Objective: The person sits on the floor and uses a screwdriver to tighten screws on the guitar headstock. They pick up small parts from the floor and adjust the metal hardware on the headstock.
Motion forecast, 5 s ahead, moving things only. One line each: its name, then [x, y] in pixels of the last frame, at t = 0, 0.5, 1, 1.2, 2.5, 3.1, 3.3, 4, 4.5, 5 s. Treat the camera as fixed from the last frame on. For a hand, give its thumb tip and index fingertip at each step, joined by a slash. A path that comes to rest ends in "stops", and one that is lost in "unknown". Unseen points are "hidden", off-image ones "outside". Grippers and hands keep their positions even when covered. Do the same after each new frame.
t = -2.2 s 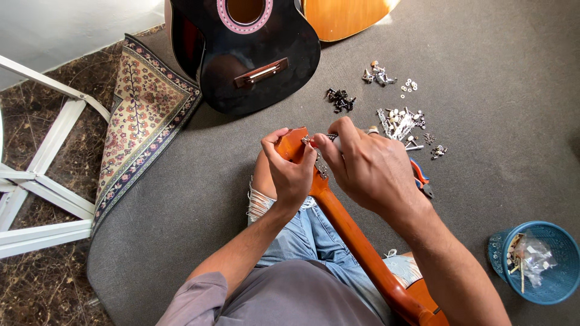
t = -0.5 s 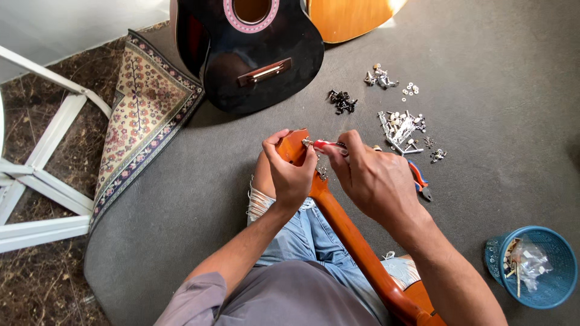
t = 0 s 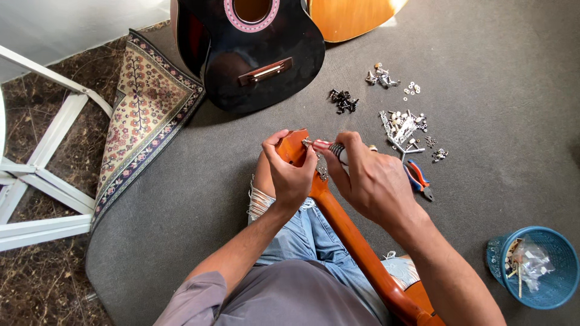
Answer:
orange-brown acoustic guitar: [367, 257] [367, 258] [367, 259] [367, 257] [368, 259] [365, 257] [364, 257] [364, 253] [368, 259] [383, 268]
stars-and-stripes screwdriver: [333, 149] [330, 148] [332, 146] [330, 145] [332, 151] [329, 153] [329, 152] [330, 150] [326, 152] [355, 161]
left hand: [314, 149]/[284, 132] [313, 149]/[284, 131] [315, 149]/[286, 131] [315, 148]/[286, 130] [313, 149]/[283, 132] [312, 149]/[284, 132] [313, 152]/[283, 134] [312, 151]/[284, 132] [307, 153]/[279, 134] [301, 155]/[276, 137]
right hand: [330, 164]/[337, 145] [328, 155]/[343, 149] [335, 151]/[348, 145] [331, 162]/[340, 145] [334, 162]/[343, 151] [326, 166]/[335, 152] [324, 162]/[339, 155] [329, 165]/[340, 151] [321, 163]/[332, 151] [356, 171]/[366, 159]

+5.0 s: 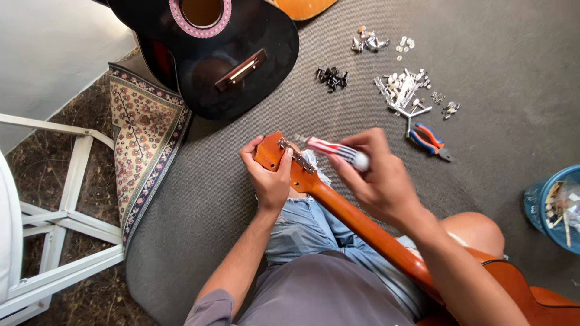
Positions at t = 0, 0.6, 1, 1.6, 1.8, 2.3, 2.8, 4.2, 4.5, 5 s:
orange-brown acoustic guitar: [394, 251] [417, 249] [419, 249] [420, 256] [420, 255] [418, 256] [417, 256] [404, 249] [394, 245] [405, 248]
stars-and-stripes screwdriver: [335, 150] [390, 212] [388, 212] [386, 216] [385, 216] [384, 217] stops
left hand: [287, 151]/[257, 139] [302, 145]/[286, 125] [300, 144]/[284, 127] [300, 141]/[300, 134] [300, 143]/[299, 124] [300, 150]/[299, 126] [294, 150]/[303, 128] [295, 150]/[306, 134] [295, 149]/[304, 135] [273, 160]/[305, 150]
right hand: [338, 161]/[347, 145] [381, 220]/[388, 223] [380, 218]/[386, 223] [378, 226]/[385, 222] [378, 226]/[383, 220] [377, 228]/[382, 220] [375, 228]/[380, 220] [374, 224]/[381, 226] stops

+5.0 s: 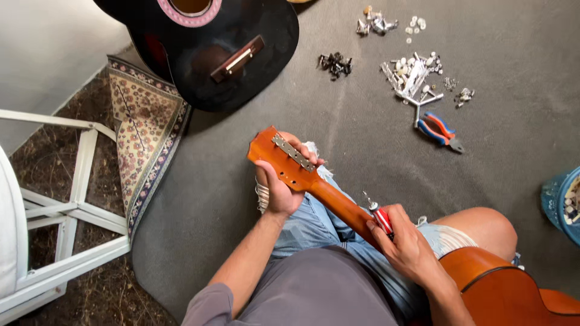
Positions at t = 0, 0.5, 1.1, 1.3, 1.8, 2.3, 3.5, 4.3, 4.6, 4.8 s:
orange-brown acoustic guitar: [403, 254] [401, 255] [397, 253] [397, 253] [398, 253] [409, 252] [419, 237] [391, 219] [384, 226] [383, 239]
stars-and-stripes screwdriver: [380, 217] [380, 218] [379, 217] [378, 217] [380, 216] [379, 216] [460, 81] [459, 77] [412, 103] [347, 136]
left hand: [262, 161]/[298, 149] [246, 155]/[292, 147] [246, 154]/[295, 154] [242, 158]/[294, 156] [242, 158]/[296, 153] [249, 158]/[301, 153] [257, 142]/[304, 135] [255, 143]/[301, 132] [251, 145]/[304, 133] [245, 153]/[300, 141]
right hand: [372, 226]/[379, 229] [373, 224]/[378, 228] [371, 223]/[376, 227] [370, 222]/[377, 227] [372, 223]/[379, 227] [373, 221]/[383, 229] [452, 85]/[451, 87] [444, 77]/[446, 78] [386, 108]/[389, 100] [324, 143]/[325, 135]

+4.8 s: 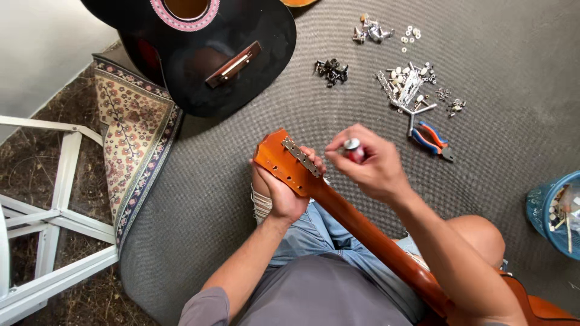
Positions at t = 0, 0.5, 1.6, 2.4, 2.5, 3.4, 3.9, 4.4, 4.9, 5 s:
orange-brown acoustic guitar: [388, 253] [376, 265] [377, 265] [374, 267] [374, 267] [378, 267] [397, 284] [389, 260] [352, 216] [351, 213]
stars-and-stripes screwdriver: [354, 150] [322, 165] [314, 175] [311, 178] [311, 179] [321, 178] [418, 123] [358, 112] [335, 81] [337, 81]
left hand: [248, 163]/[304, 152] [241, 175]/[296, 155] [246, 173]/[285, 149] [292, 170]/[277, 151] [291, 169]/[277, 151] [291, 171]/[278, 152] [281, 177]/[273, 161] [281, 161]/[278, 151] [275, 151]/[274, 146] [277, 152]/[274, 146]
right hand: [330, 156]/[332, 149] [299, 170]/[299, 165] [296, 174]/[292, 168] [297, 176]/[288, 173] [298, 176]/[290, 173] [303, 184]/[294, 158] [396, 130]/[399, 118] [351, 119]/[353, 116] [323, 87]/[332, 85] [329, 85]/[335, 84]

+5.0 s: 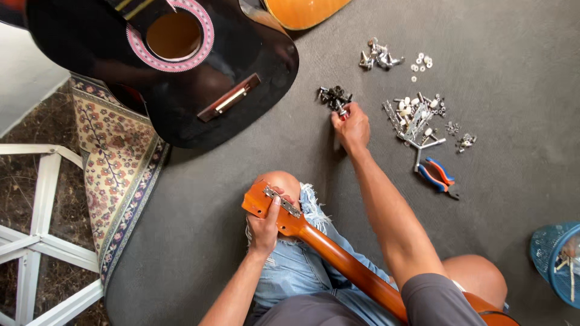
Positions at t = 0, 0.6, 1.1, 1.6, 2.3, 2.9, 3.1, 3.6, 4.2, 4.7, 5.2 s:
orange-brown acoustic guitar: [358, 274] [352, 268] [346, 267] [347, 273] [345, 272] [363, 281] [374, 296] outside outside outside outside
stars-and-stripes screwdriver: [343, 112] [342, 115] [334, 115] [337, 116] [336, 115] [327, 137] [330, 193] [322, 251] [316, 265] [324, 266] [322, 275]
left hand: [277, 199]/[274, 191] [278, 201]/[272, 190] [276, 201]/[276, 193] [272, 203]/[277, 193] [272, 203]/[275, 193] [274, 203]/[267, 191] [276, 202]/[268, 192] [291, 238]/[289, 220] [291, 251]/[284, 230] [294, 252]/[287, 233] [292, 257]/[283, 235]
right hand: [333, 116]/[340, 115] [333, 114]/[338, 115] [334, 117]/[335, 117] [330, 118]/[334, 117] [330, 118]/[335, 118] [314, 143]/[317, 139] [311, 196]/[310, 190] [301, 247]/[299, 242] [300, 256]/[293, 257] [297, 265]/[296, 263] [300, 269]/[293, 266]

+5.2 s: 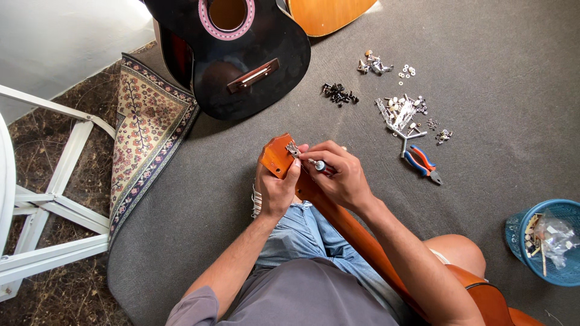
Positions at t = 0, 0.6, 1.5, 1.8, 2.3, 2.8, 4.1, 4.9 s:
orange-brown acoustic guitar: [373, 251] [375, 251] [383, 259] stops
stars-and-stripes screwdriver: [322, 167] [329, 167] [345, 169] [345, 170] [337, 172] [323, 169] [323, 165] [321, 170]
right hand: [305, 163]/[301, 158] [315, 170]/[314, 154] [337, 174]/[339, 163] [337, 175]/[339, 164] [336, 176]/[331, 167] [318, 182]/[318, 160] [329, 175]/[330, 154] [324, 181]/[328, 166]

